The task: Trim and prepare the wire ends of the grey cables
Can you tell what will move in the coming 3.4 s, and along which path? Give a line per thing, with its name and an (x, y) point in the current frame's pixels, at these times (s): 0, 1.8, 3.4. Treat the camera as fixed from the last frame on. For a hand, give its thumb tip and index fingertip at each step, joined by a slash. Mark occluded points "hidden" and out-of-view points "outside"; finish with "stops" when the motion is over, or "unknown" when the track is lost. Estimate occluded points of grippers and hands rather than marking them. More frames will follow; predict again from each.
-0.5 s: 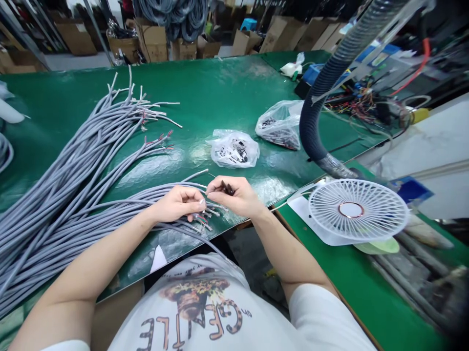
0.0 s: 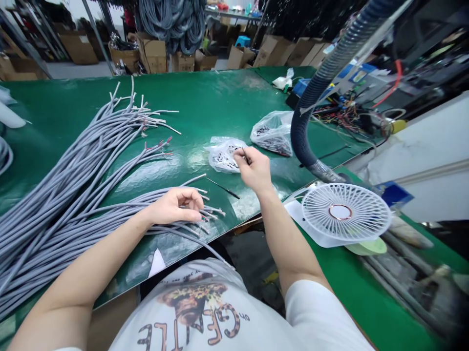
bunch of short black tubing pieces: (245, 157) (214, 198) (213, 195)
left hand: (203, 219)/(200, 211) (188, 199)/(183, 200) (198, 211)/(189, 213)
right hand: (235, 158)/(230, 160) (200, 199)/(196, 200) (196, 201)/(191, 198)

